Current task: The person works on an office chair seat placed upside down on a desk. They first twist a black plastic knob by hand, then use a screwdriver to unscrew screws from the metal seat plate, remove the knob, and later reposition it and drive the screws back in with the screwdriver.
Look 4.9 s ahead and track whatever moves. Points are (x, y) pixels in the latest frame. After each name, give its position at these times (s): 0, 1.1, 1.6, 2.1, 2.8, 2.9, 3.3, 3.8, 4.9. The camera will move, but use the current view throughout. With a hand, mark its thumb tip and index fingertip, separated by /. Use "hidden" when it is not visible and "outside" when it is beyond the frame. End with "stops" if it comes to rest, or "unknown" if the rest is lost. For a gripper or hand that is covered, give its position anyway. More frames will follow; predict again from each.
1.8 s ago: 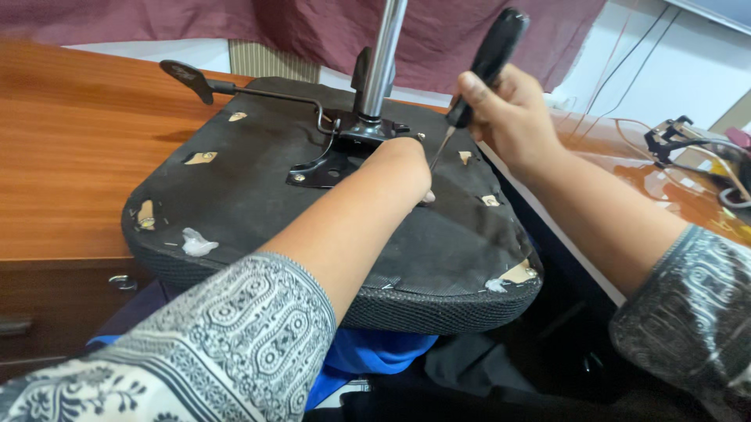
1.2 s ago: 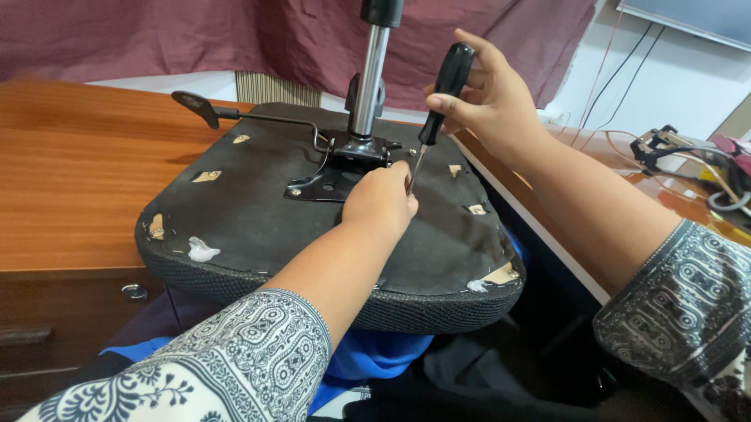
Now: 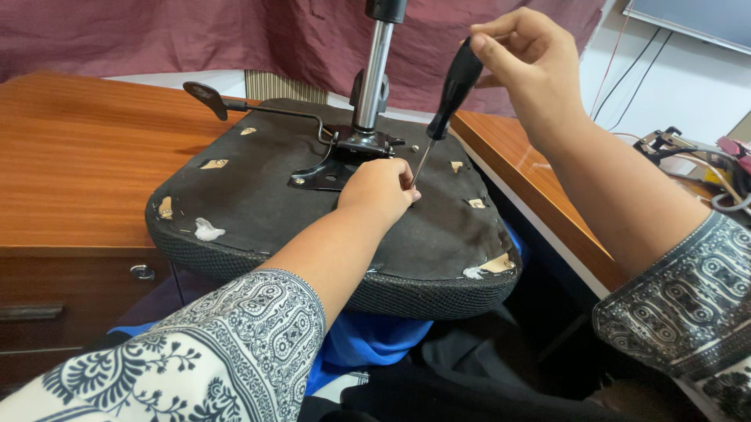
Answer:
left hand: (417, 195)/(408, 190) (415, 198)/(408, 194) (417, 198)/(410, 191) (415, 200)/(408, 194) (415, 199)/(408, 191) (413, 201)/(407, 188) (404, 199)/(407, 185) stops
right hand: (479, 41)/(477, 37) (482, 49)/(497, 47) (483, 46)/(492, 45) (484, 45)/(488, 35) (493, 54)/(488, 33) (491, 51)/(485, 36) (491, 43)/(489, 37) (482, 47)/(485, 36) (484, 48)/(490, 44)

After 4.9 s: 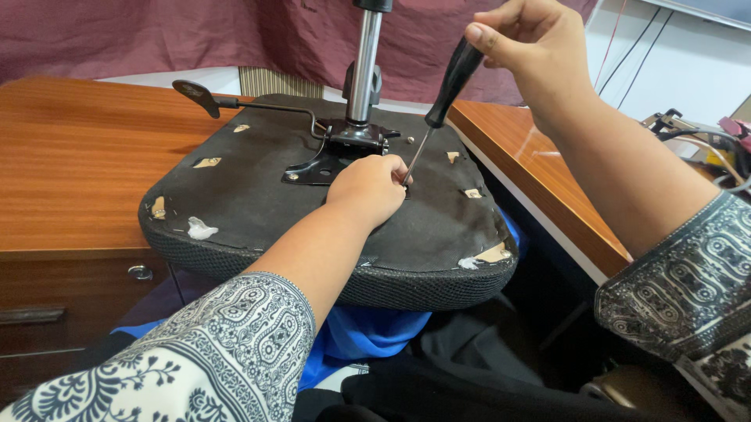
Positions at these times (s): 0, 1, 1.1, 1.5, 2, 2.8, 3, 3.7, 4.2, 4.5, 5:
black-handled screwdriver: (448, 93) (439, 92) (438, 91) (427, 97) (417, 96) (422, 95) (426, 96) (413, 93) (400, 92) (408, 93) (410, 93)
left hand: (397, 192)/(406, 182) (411, 189)/(401, 186) (411, 187)/(400, 185) (421, 153)/(407, 150) (413, 137)/(400, 115) (408, 128)/(408, 124) (411, 127)/(412, 115) (409, 133)/(404, 115) (399, 126)/(391, 110) (403, 129)/(394, 113) (402, 132)/(395, 115)
right hand: (474, 34)/(481, 30) (460, 48)/(467, 20) (456, 48)/(460, 15) (435, 63)/(443, 21) (417, 111)/(425, 57) (426, 120)/(420, 97) (426, 120)/(420, 89) (429, 131)/(416, 99) (410, 198)/(420, 190) (409, 194)/(397, 181) (405, 198)/(409, 184)

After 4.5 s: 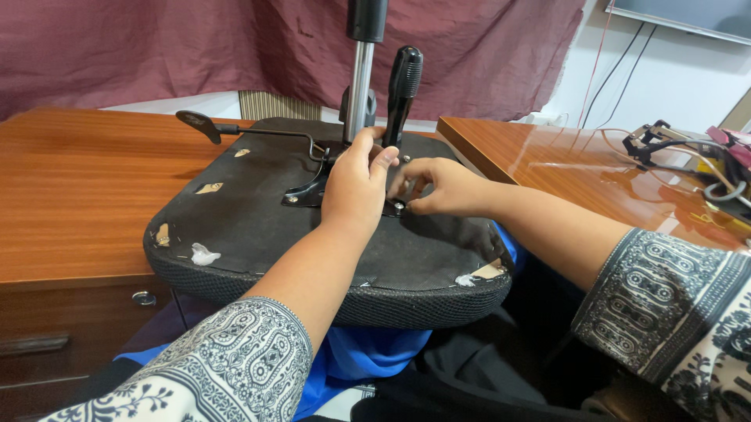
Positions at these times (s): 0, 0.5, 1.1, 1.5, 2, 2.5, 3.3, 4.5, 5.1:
black-handled screwdriver: (398, 114) (400, 114) (398, 113) (397, 112) (388, 107) (411, 114) (416, 117) (428, 117) (429, 114)
left hand: (394, 148)/(386, 133) (393, 151)/(387, 134) (391, 148)/(384, 135) (392, 147)/(384, 135) (396, 142)/(385, 131) (410, 154)/(401, 144) (405, 206)/(405, 199) (403, 208)/(399, 201) (403, 213)/(396, 202)
right hand: (403, 210)/(392, 197) (400, 213)/(404, 199) (409, 199)/(396, 185) (419, 185)/(404, 187) (412, 136)/(407, 104) (411, 123)/(426, 35) (418, 116)/(430, 40) (445, 63)/(445, 51) (453, 59)/(448, 47)

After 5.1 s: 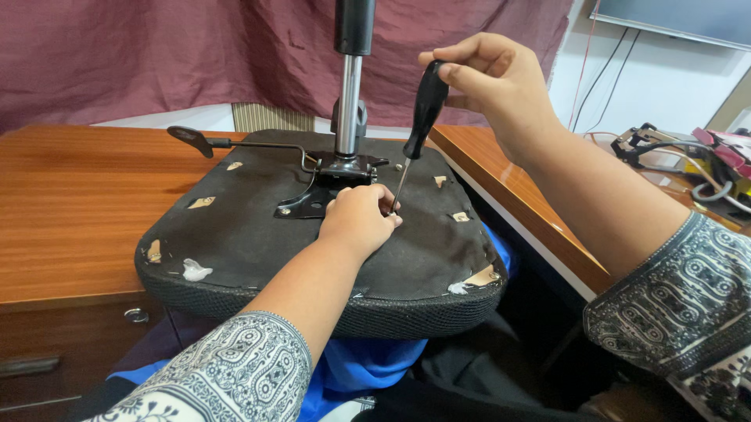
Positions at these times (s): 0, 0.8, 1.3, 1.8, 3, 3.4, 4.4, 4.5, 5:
black-handled screwdriver: (422, 124) (424, 120) (427, 122) (424, 121) (424, 123) (425, 124) (424, 120) (432, 120) (442, 128)
left hand: (399, 222)/(393, 211) (389, 218)/(392, 209) (382, 217)/(391, 208) (398, 211)/(390, 208) (396, 217)/(391, 208) (394, 218)/(392, 205) (386, 221)/(390, 208) (384, 215)/(390, 204) (370, 170)/(378, 172)
right hand: (444, 71)/(440, 59) (443, 75)/(445, 55) (439, 73)/(447, 58) (437, 77)/(442, 55) (435, 78)/(440, 56) (437, 74)/(446, 57) (431, 109)/(444, 54) (437, 107)/(452, 56) (451, 107)/(471, 81)

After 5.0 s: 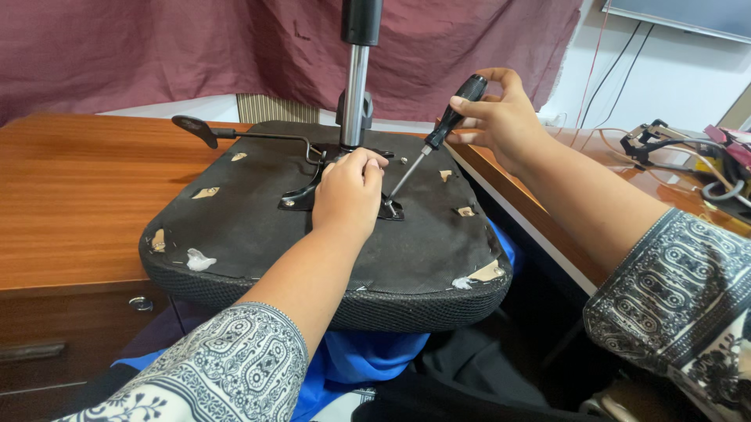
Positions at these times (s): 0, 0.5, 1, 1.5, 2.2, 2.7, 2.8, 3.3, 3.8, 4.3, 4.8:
black-handled screwdriver: (448, 122) (463, 107) (434, 126) (390, 162) (377, 159) (376, 151) (381, 152) (393, 187) (398, 215) (404, 208) (399, 147)
black office chair seat with metal plate and post: (313, 219) (313, 219) (313, 219) (313, 219) (313, 219) (313, 219) (313, 219) (313, 219) (340, 223) (346, 225) (363, 238)
small silver screw: (390, 205) (392, 172) (390, 184) (390, 184) (390, 184) (390, 184) hidden hidden hidden hidden hidden
left hand: (374, 163)/(383, 166) (375, 171)/(379, 170) (373, 175)/(376, 170) (404, 179)/(396, 154) (400, 165)/(391, 157) (395, 151)/(376, 139) (388, 158)/(383, 147) (369, 196)/(374, 168) (280, 185)/(238, 171) (254, 183)/(202, 212) (263, 203)/(203, 228)
right hand: (458, 100)/(478, 75) (483, 83)/(511, 60) (436, 118)/(468, 79) (403, 179)/(409, 128) (409, 206)/(396, 186) (408, 180)/(405, 131) (397, 187)/(400, 122) (379, 212)/(372, 179) (379, 228)/(387, 207) (387, 223)/(393, 198) (389, 162)/(396, 125)

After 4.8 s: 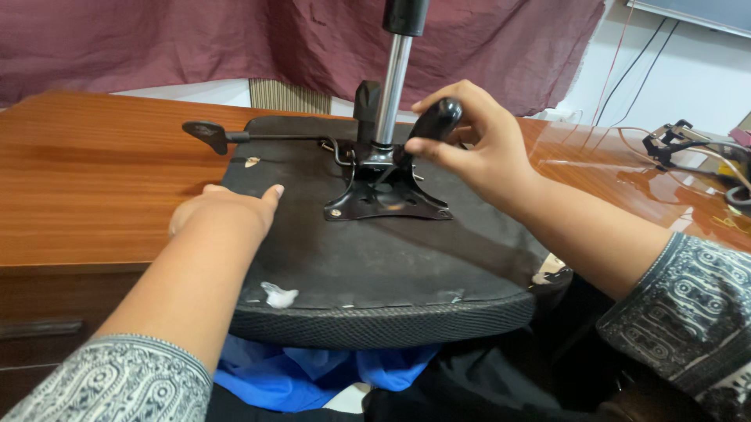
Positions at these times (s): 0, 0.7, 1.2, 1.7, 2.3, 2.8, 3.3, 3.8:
black-handled screwdriver: (422, 135) (422, 133) (426, 152) (424, 168) (423, 181) (415, 182) (419, 174) (419, 182)
black office chair seat with metal plate and post: (381, 227) (365, 227) stops
left hand: (277, 188)/(215, 211) (397, 166)/(373, 141) (409, 166)/(426, 126) (411, 186)/(427, 150) (422, 200)/(430, 163) (411, 199)/(414, 169) (411, 195)/(424, 155) (410, 200)/(423, 164)
right hand: (412, 150)/(421, 112) (417, 139)/(429, 98) (436, 167)/(437, 123) (446, 187)/(448, 148) (446, 202)/(451, 160) (440, 206)/(442, 161) (449, 194)/(444, 152) (443, 208)/(434, 158)

